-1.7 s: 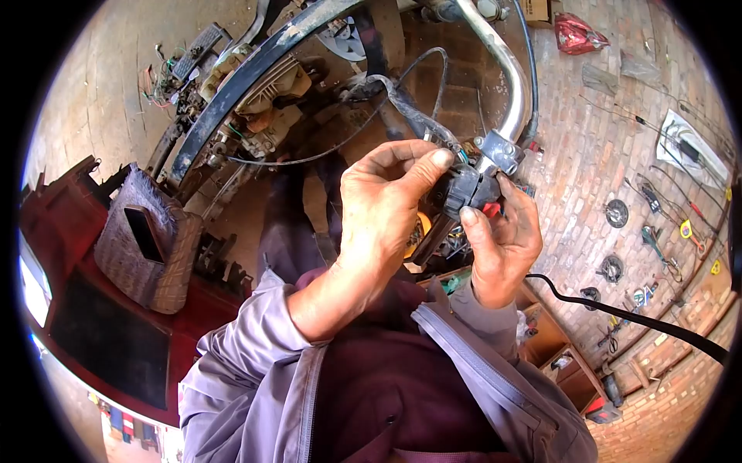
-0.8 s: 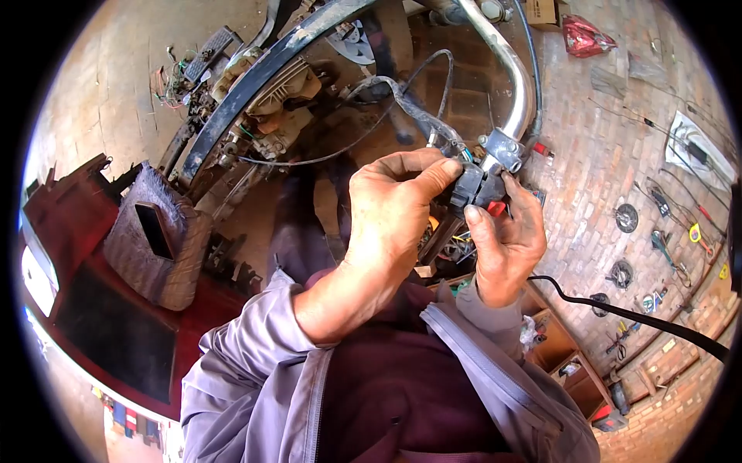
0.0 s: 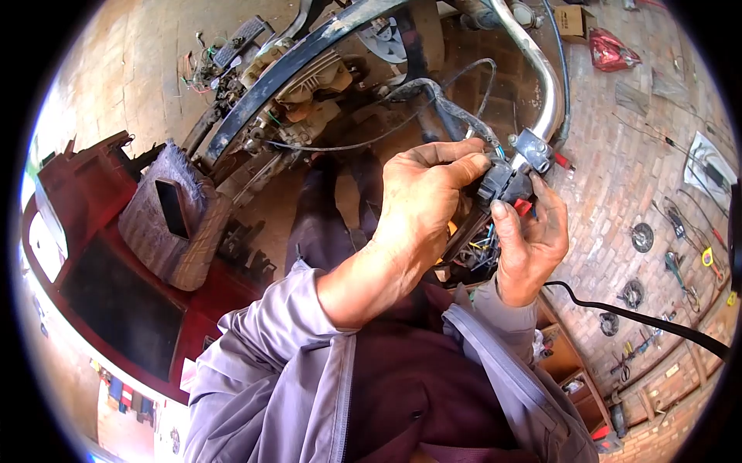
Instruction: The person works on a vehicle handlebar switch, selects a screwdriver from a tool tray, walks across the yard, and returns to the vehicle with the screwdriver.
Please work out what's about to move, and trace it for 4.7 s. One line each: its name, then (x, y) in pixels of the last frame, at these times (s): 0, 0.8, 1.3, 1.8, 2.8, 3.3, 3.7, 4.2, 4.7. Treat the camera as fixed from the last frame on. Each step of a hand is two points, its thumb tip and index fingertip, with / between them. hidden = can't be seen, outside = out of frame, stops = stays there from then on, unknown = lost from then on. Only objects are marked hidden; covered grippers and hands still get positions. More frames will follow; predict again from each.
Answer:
left hand: (482, 158)/(479, 152) (470, 157)/(474, 157) (474, 153)/(472, 158) (476, 154)/(475, 155) (491, 170)/(484, 166) (482, 160)/(477, 155) (481, 162)/(472, 154) (471, 165)/(465, 155) (479, 162)/(469, 164)
right hand: (499, 205)/(533, 179) (489, 210)/(532, 179) (485, 208)/(533, 178) (477, 208)/(531, 177) (480, 186)/(544, 167) (477, 186)/(536, 170) stops

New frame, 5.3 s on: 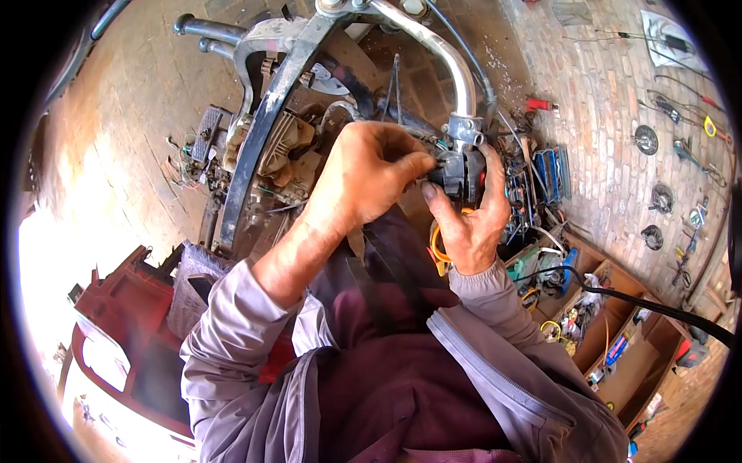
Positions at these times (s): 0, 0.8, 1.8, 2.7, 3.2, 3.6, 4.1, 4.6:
left hand: (424, 163)/(419, 161) (423, 161)/(420, 152) (427, 163)/(419, 164) (419, 157)/(413, 157) (404, 163)/(403, 159) (411, 156)/(407, 151) (410, 161)/(404, 151) (415, 161)/(415, 160)
right hand: (432, 186)/(482, 142) (429, 184)/(483, 141) (432, 186)/(486, 146) (437, 191)/(498, 148) (436, 191)/(493, 147) (434, 195)/(495, 148) (438, 196)/(500, 147) (433, 198)/(490, 151)

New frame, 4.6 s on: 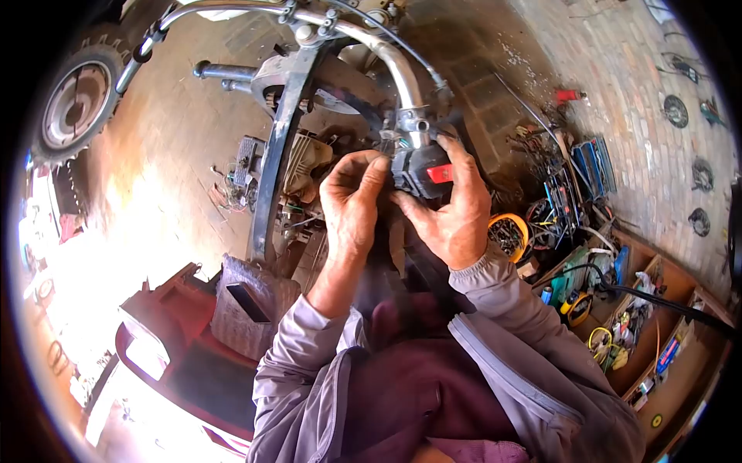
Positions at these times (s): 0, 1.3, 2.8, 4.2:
black handlebar switch with red button: (422, 171) (385, 168) hidden hidden
left hand: (383, 162)/(386, 162) (350, 161)/(378, 146) (562, 229)/(558, 232) (609, 143)/(606, 146)
right hand: (405, 195)/(447, 137) (465, 255)/(507, 211) (571, 283)/(569, 283) (598, 209)/(593, 213)

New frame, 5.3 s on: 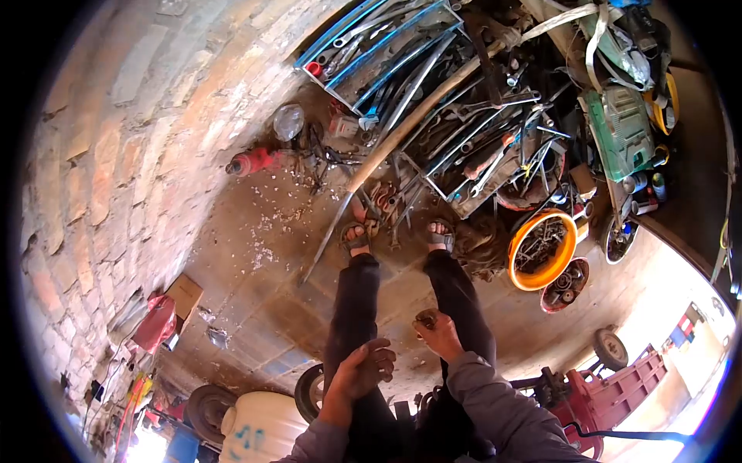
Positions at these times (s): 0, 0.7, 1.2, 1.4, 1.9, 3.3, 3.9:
black and orange handled tool: (488, 156) (488, 156) (488, 156) (488, 156) (490, 153) (505, 170) (506, 163)
left hand: (361, 347)/(386, 343) (361, 341)/(387, 338) (377, 326)/(399, 325) (390, 316)/(405, 318) (402, 303)/(412, 305) (407, 297)/(415, 300) (406, 296)/(413, 299)
right hand: (415, 323)/(419, 317) (404, 317)/(408, 313) (423, 275)/(426, 272) (454, 222)/(459, 224) (470, 160)/(473, 172) (489, 187)/(502, 190) (471, 182)/(489, 172)

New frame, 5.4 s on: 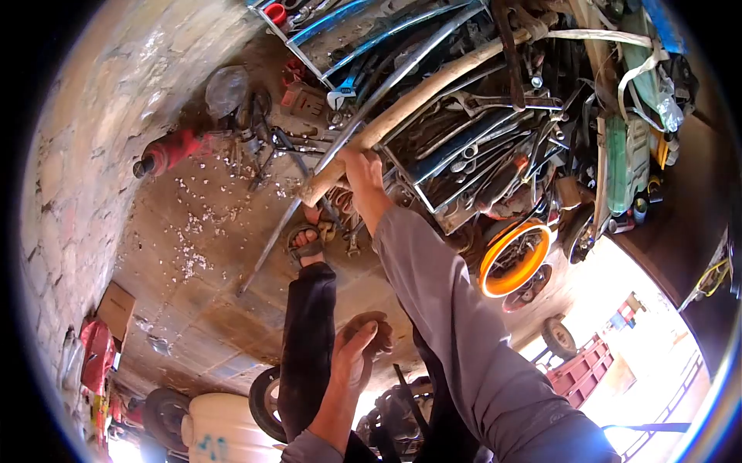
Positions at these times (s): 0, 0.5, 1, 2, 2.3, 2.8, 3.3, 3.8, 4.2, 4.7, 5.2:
long wooden-handled tool: (415, 100) (524, 156) (585, 158) (564, 162) stops
long steel pry bar: (354, 125) (354, 125) (354, 125) (354, 125) (346, 134) (380, 134) (384, 158) (370, 168) (350, 123) (393, 30) (284, 4)
left hand: (371, 324)/(382, 318) (372, 319)/(383, 312) (383, 318)/(392, 312) (387, 320)/(396, 315) (376, 320)/(386, 315) (361, 316)/(371, 307) (222, 323)/(240, 298) (284, 279)/(298, 258) (234, 237)/(242, 223) (364, 30)/(368, 27) outside
right hand: (342, 150)/(343, 150) (480, 194)/(481, 196) (587, 240)/(585, 232) (443, 147)/(456, 130) (375, 98)/(391, 97) (399, 97)/(397, 108) (461, 50)/(452, 59) (418, 70)/(412, 76) (431, 24)/(427, 24) (372, 215)/(367, 217) (365, 306)/(361, 300)

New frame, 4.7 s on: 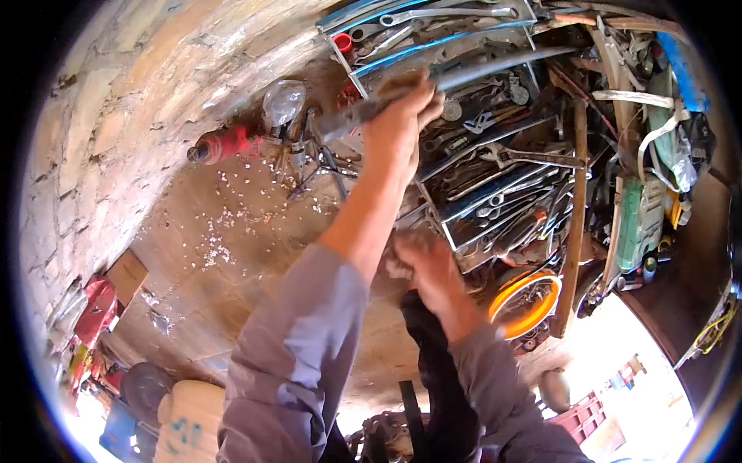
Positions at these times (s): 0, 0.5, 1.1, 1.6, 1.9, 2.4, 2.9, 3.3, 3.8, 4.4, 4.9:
long steel pry bar: (446, 81) (356, 37) (361, 26) stops
long-handled steel pliers: hidden (444, 94) (444, 94) (444, 94) (444, 94) (444, 94) (456, 145) (476, 105) (479, 89) (479, 89) hidden
bunch of steel wrenches and pliers: hidden hidden hidden hidden hidden hidden hidden hidden hidden (460, 130) (471, 94)
left hand: (426, 83)/(429, 80) (365, 34)/(364, 33) (318, 99)/(321, 96) (383, 174)/(375, 166) (419, 148)/(419, 124) (412, 128)/(407, 115) (420, 182)/(414, 166) (440, 137)/(435, 125) (451, 132)/(447, 120) (442, 144)/(435, 125) (450, 117)/(448, 113)
right hand: (405, 243)/(399, 244) (383, 322)/(380, 316) (394, 317)/(389, 312) (395, 311)/(392, 308) (407, 305)/(404, 302) (423, 302)/(418, 298) (416, 301)/(410, 298) (418, 300)/(412, 296) (422, 294)/(417, 290) (426, 300)/(421, 295) (426, 301)/(421, 297)

